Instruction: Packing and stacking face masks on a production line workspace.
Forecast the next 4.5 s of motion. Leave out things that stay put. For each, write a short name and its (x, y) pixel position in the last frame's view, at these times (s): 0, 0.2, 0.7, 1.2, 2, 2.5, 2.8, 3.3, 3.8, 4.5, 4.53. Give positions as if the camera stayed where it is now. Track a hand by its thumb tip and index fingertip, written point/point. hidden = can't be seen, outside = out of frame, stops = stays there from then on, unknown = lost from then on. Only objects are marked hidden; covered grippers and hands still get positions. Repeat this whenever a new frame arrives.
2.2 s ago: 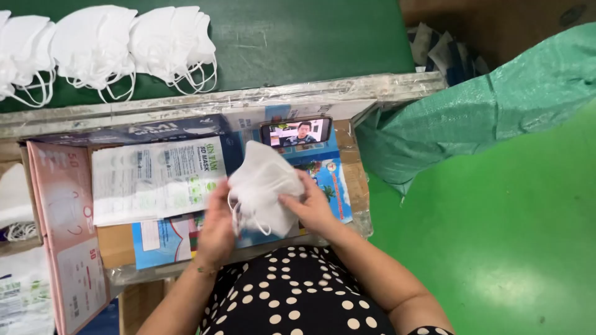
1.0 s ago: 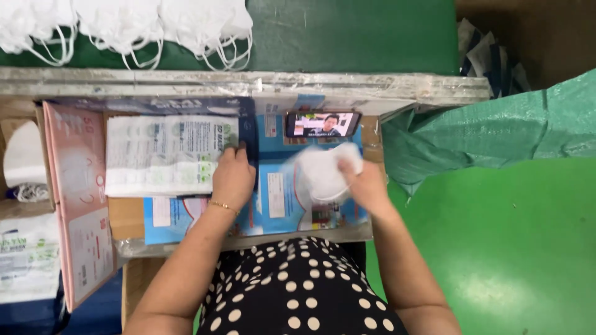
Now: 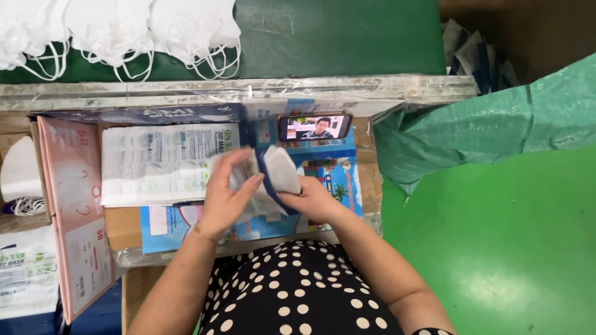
stack of white face masks: (194, 26) (194, 26) (194, 26) (194, 26) (352, 133) (295, 172) (292, 182) (284, 181) (371, 240) (270, 210) (276, 207)
white and blue mask pouch: (253, 189) (265, 204) (275, 206) (279, 206) (431, 35) stops
white and blue mask pouch: (172, 163) (172, 163) (172, 163) (172, 163) (172, 163) (172, 163) (172, 163) (172, 163) (172, 163) (181, 168) (185, 170)
left hand: (261, 174)/(251, 155) (262, 188)/(260, 171) (278, 190)/(274, 187) (272, 182)/(270, 182) (321, 136)/(322, 112) (265, 180)/(244, 148) (275, 202)/(282, 154) (277, 192)/(280, 155) (244, 171)/(238, 150) (245, 160)/(235, 163) (249, 165)/(239, 166)
right hand: (280, 199)/(273, 188) (284, 199)/(282, 176) (291, 200)/(290, 173) (294, 199)/(297, 194) (354, 165)/(362, 134) (311, 188)/(327, 158) (291, 196)/(299, 163) (281, 200)/(289, 171) (367, 209)/(341, 196) (286, 212)/(283, 196) (282, 209)/(281, 190)

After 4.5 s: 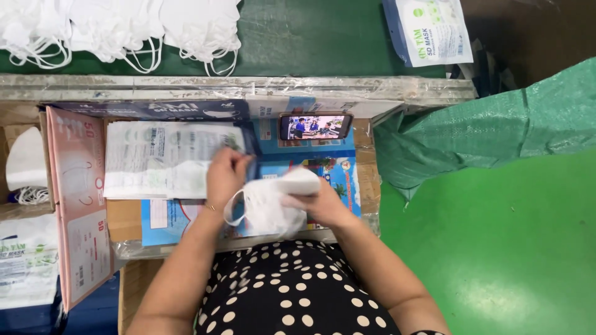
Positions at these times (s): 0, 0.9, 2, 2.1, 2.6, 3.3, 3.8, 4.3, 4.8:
stack of white face masks: (277, 200) (286, 171) hidden hidden hidden hidden hidden hidden hidden
stack of white face masks: (200, 25) (200, 25) (200, 25) (200, 25) (262, 19) (308, 138) (307, 175) (390, 268) (388, 230)
single white face mask: hidden hidden hidden hidden hidden (299, 43) (299, 43) (300, 41) (305, 29)
white and blue mask pouch: (189, 159) (226, 153) (285, 207) (284, 209) (419, 50) hidden hidden hidden hidden
left hand: (250, 159)/(241, 160) (271, 177)/(259, 178) (282, 188)/(283, 183) (285, 186)/(284, 182) (287, 64)/(264, 13) (292, 159)/(288, 131) (289, 184)/(301, 156) (305, 79)/(304, 53) (282, 19)/(291, 21)
right hand: (283, 202)/(282, 184) (283, 178)/(290, 162) (292, 195)/(290, 176) (293, 187)/(290, 181) (374, 139)/(369, 124) (328, 159)/(333, 127) (301, 195)/(311, 165) (341, 216)/(333, 206) (363, 225)/(348, 213)

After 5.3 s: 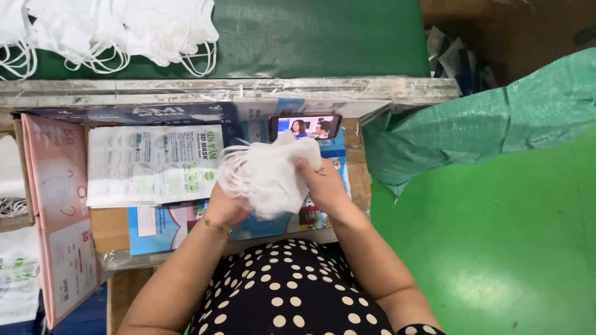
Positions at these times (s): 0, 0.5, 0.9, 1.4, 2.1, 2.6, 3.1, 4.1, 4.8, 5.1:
stack of white face masks: (270, 175) (283, 194) (375, 250) (259, 219) (280, 176) hidden hidden hidden hidden hidden
stack of white face masks: (170, 26) (170, 26) (170, 26) (170, 26) (170, 26) (170, 26) (170, 26) (314, 146) (288, 176) (289, 185)
white and blue mask pouch: (170, 165) (170, 165) (170, 165) (173, 162) (243, 185) (258, 202) (273, 211) hidden hidden hidden
left hand: (252, 169)/(252, 153) (271, 206)/(282, 164) (235, 166)/(227, 145) (228, 155)/(221, 159) (258, 172)/(250, 154) (263, 187)/(258, 181) (272, 201)/(264, 197) (294, 163)/(293, 140) (274, 201)/(284, 153) (276, 203)/(290, 152)
right hand: (299, 166)/(295, 153) (279, 198)/(285, 165) (316, 197)/(311, 189) (276, 225)/(270, 209) (278, 200)/(273, 195) (279, 209)/(281, 195) (279, 202)/(277, 197) (329, 163)/(331, 134) (293, 190)/(298, 164) (283, 203)/(293, 166)

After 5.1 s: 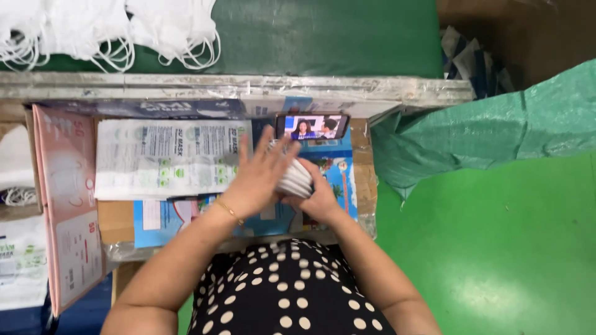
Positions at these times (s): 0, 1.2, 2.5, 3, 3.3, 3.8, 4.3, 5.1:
stack of white face masks: (293, 177) (266, 189) hidden hidden hidden hidden hidden hidden
stack of white face masks: (171, 26) (171, 26) (171, 26) (171, 26) (171, 26) (171, 26) (326, 33) (311, 180)
white and blue mask pouch: (188, 158) (221, 157) (272, 210) (280, 207) (279, 207) (344, 99) hidden hidden
left hand: (279, 195)/(296, 143) (261, 171)/(251, 174) (269, 197)/(265, 194) (272, 193)/(270, 186) (273, 193)/(273, 186) (245, 86)/(232, 65) (289, 58)/(291, 28) (291, 184)/(300, 149)
right hand: (286, 195)/(299, 158) (275, 195)/(277, 178) (279, 203)/(277, 186) (284, 193)/(280, 189) (282, 193)/(280, 187) (357, 145)/(352, 155) (355, 158)/(357, 136) (298, 199)/(308, 163)

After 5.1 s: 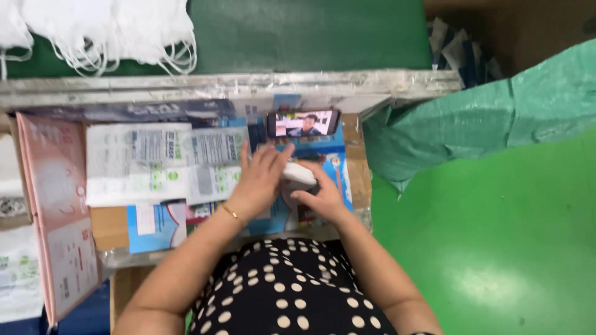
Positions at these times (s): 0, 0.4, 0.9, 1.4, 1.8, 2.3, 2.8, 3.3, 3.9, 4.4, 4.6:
stack of white face masks: (298, 174) (376, 239) (288, 192) (290, 166) hidden hidden hidden hidden hidden hidden hidden
stack of white face masks: (154, 30) (154, 30) (154, 30) (154, 30) (154, 30) (154, 30) (154, 30) (154, 30) outside (277, 160) (272, 168)
white and blue mask pouch: (210, 163) (206, 156) (200, 153) (228, 166) (252, 204) (252, 202) (261, 205) (271, 191) (449, 14) hidden hidden
left hand: (283, 179)/(290, 143) (266, 165)/(254, 136) (249, 153)/(240, 156) (270, 181)/(262, 180) (269, 186)/(264, 183) (268, 192)/(263, 180) (271, 188)/(271, 183) (264, 172)/(260, 172) (185, 14)/(182, 13) (255, 178)/(231, 132) (264, 185)/(268, 147)
right hand: (290, 194)/(298, 157) (332, 193)/(323, 182) (301, 203)/(297, 189) (285, 171)/(286, 167) (286, 203)/(279, 195) (283, 199)/(282, 192) (285, 186)/(285, 173) (299, 185)/(302, 183) (336, 152)/(327, 141) (292, 173)/(300, 150) (275, 184)/(281, 149)

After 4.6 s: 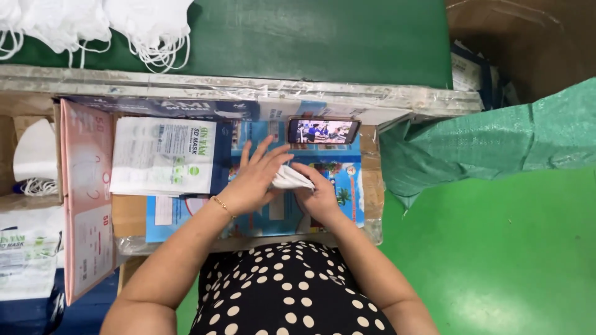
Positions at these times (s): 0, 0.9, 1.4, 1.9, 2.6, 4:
stack of white face masks: (292, 178) (305, 202) (295, 181) (265, 201) hidden hidden
stack of white face masks: (149, 23) (149, 23) (149, 23) (149, 23) (149, 23) (222, 6)
white and blue mask pouch: (174, 156) (174, 156) (174, 156) (230, 160) (268, 204) (461, 40)
left hand: (280, 194)/(289, 158) (232, 174)/(230, 149) (218, 167)/(212, 155) (250, 176)/(244, 178) (278, 187)/(275, 180) (209, 22)/(200, 0)
right hand: (290, 195)/(299, 161) (332, 213)/(317, 200) (309, 199)/(299, 175) (273, 205)/(275, 182) (284, 209)/(279, 196) (350, 170)/(342, 158)

